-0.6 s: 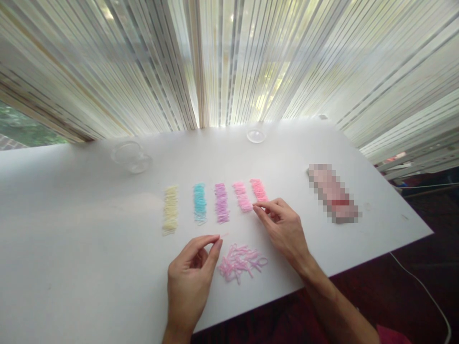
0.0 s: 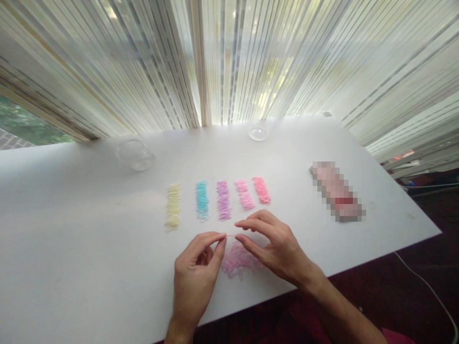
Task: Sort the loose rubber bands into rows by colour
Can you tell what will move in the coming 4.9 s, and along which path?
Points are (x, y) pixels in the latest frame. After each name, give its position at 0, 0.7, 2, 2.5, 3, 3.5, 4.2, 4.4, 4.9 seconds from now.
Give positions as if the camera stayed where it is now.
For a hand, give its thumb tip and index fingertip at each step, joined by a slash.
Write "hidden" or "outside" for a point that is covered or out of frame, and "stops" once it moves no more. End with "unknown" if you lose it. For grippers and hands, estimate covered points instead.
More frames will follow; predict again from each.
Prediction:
pink rubber band: (231, 236) (260, 204) (259, 201) hidden hidden hidden hidden hidden hidden
pink rubber band: hidden hidden hidden hidden (245, 243) (249, 232) stops
left hand: (224, 241)/(225, 237) (225, 240)/(223, 239) (225, 240)/(225, 240) (228, 250)/(228, 243) (234, 250)/(237, 243) (234, 249)/(236, 242) (230, 250)/(236, 248) stops
right hand: (239, 236)/(234, 227) (263, 206)/(260, 206) (259, 205)/(255, 202) (263, 241)/(255, 237) (252, 244)/(248, 245) (258, 230)/(255, 234) (268, 206)/(265, 208) (264, 215)/(260, 218) (256, 228)/(250, 229)

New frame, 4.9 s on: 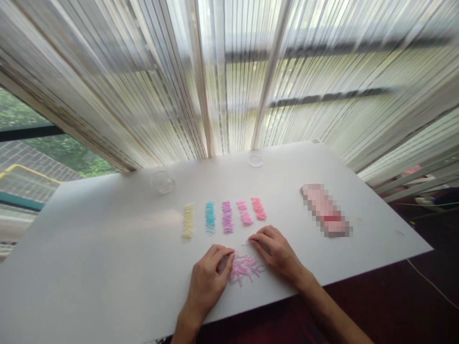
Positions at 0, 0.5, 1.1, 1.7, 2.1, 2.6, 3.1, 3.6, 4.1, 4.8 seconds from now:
pink rubber band: (244, 245) (244, 245) (244, 245) (244, 245) (248, 244) (255, 226) (250, 221) hidden hidden hidden
purple rubber band: hidden hidden (243, 255) (235, 238) (229, 230) (229, 231) hidden hidden hidden hidden
left hand: (231, 256)/(236, 255) (238, 260)/(243, 261) (240, 259)/(244, 257) (231, 241)/(235, 240) (225, 233)/(226, 228) (227, 238)/(230, 233) (227, 239)/(231, 237) (227, 240)/(231, 238) (232, 249)/(237, 247) (245, 260)/(249, 260)
right hand: (254, 241)/(249, 241) (263, 254)/(256, 254) (264, 256)/(259, 257) (258, 243)/(254, 243) (257, 242)/(253, 241) (260, 225)/(256, 227) (255, 219)/(251, 221) (262, 219)/(255, 217) (261, 249)/(255, 246) (266, 266)/(261, 266)

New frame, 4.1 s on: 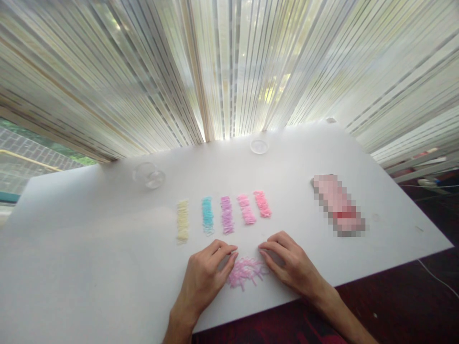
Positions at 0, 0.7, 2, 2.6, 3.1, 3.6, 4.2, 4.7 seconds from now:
pink rubber band: hidden (252, 262) (227, 236) (250, 221) hidden hidden hidden hidden
left hand: (233, 254)/(238, 251) (248, 264)/(252, 263) (221, 243)/(224, 240) (245, 220)/(245, 219) (238, 238)/(241, 234) (245, 270)/(248, 264) (252, 267)/(254, 256) (235, 249)/(238, 245)
right hand: (265, 252)/(258, 249) (270, 271)/(266, 271) (263, 251)/(258, 249) (269, 248)/(263, 248) (273, 248)/(267, 248) (273, 273)/(266, 269) (266, 255)/(265, 261) (259, 249)/(256, 249)

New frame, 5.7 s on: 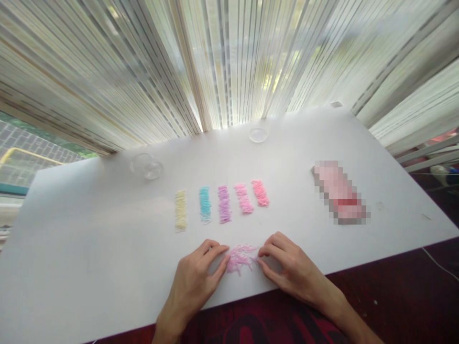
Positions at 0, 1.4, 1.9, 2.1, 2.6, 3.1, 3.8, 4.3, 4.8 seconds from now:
purple rubber band: (230, 251) (226, 219) hidden hidden hidden hidden hidden hidden hidden
purple rubber band: hidden hidden hidden (252, 249) (245, 245) (226, 221) hidden hidden hidden
pink rubber band: hidden hidden (258, 250) (255, 250) (249, 245) (247, 234) (244, 218) hidden hidden
left hand: (226, 256)/(230, 251) (219, 222)/(222, 218) (234, 244)/(236, 232) (248, 253)/(251, 243) (241, 247)/(247, 245) (220, 224)/(222, 222) (215, 248)/(219, 244) (229, 271)/(233, 265) (225, 271)/(229, 270)
right hand: (262, 258)/(259, 261) (263, 259)/(261, 267) (267, 251)/(265, 257) (262, 249)/(259, 253) (255, 247)/(251, 246) (254, 235)/(250, 238) (250, 226)/(243, 224) (251, 268)/(248, 272) (251, 263)/(248, 268)

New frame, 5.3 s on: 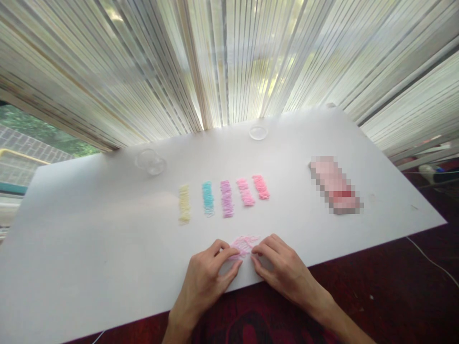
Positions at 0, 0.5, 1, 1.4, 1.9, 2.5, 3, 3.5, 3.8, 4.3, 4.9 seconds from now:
purple rubber band: hidden hidden (244, 243) (231, 224) (225, 217) hidden hidden hidden hidden hidden hidden
purple rubber band: hidden hidden hidden hidden hidden (239, 243) (230, 216) (230, 215) hidden hidden hidden
left hand: (236, 260)/(240, 255) (237, 256)/(241, 251) (239, 247)/(244, 242) (227, 226)/(230, 226) (219, 220)/(221, 218) (235, 246)/(239, 239) (224, 219)/(228, 216) (225, 218)/(227, 215) (224, 231)/(227, 226) (233, 247)/(239, 246) (238, 248)/(244, 244)
right hand: (257, 255)/(253, 258) (256, 253)/(253, 260) (255, 242)/(252, 246) (252, 239)/(248, 239) (254, 250)/(253, 255) (251, 241)/(249, 247) (255, 234)/(252, 236) (259, 234)/(255, 235) (257, 242)/(253, 245) (251, 245)/(248, 250) (254, 245)/(252, 252)

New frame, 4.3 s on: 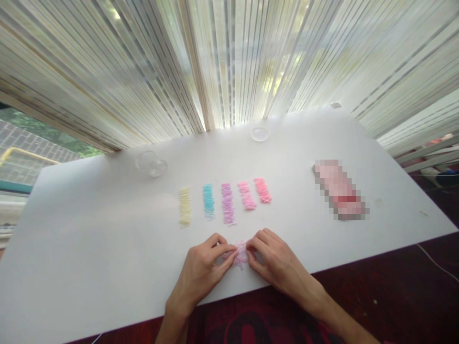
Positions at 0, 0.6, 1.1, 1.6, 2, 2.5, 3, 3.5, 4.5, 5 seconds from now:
purple rubber band: hidden (242, 249) (233, 228) (231, 223) (231, 224) (231, 225) hidden hidden hidden hidden
pink rubber band: hidden hidden hidden hidden (256, 255) (252, 255) (245, 233) (257, 225) (266, 199) (270, 210)
left hand: (233, 252)/(238, 252) (238, 253)/(244, 249) (227, 232)/(232, 230) (223, 225)/(227, 223) (223, 226)/(226, 222) (245, 258)/(251, 257) (240, 235)/(242, 234) (245, 234)/(248, 231) (231, 234)/(234, 232) (230, 239)/(234, 238)
right hand: (251, 250)/(249, 255) (254, 250)/(252, 258) (262, 248)/(259, 251) (261, 258)/(262, 261) (264, 256)/(262, 263) (261, 258)/(260, 265) (265, 240)/(261, 237) (267, 225)/(260, 226) (272, 200)/(267, 199) (276, 213)/(272, 211)

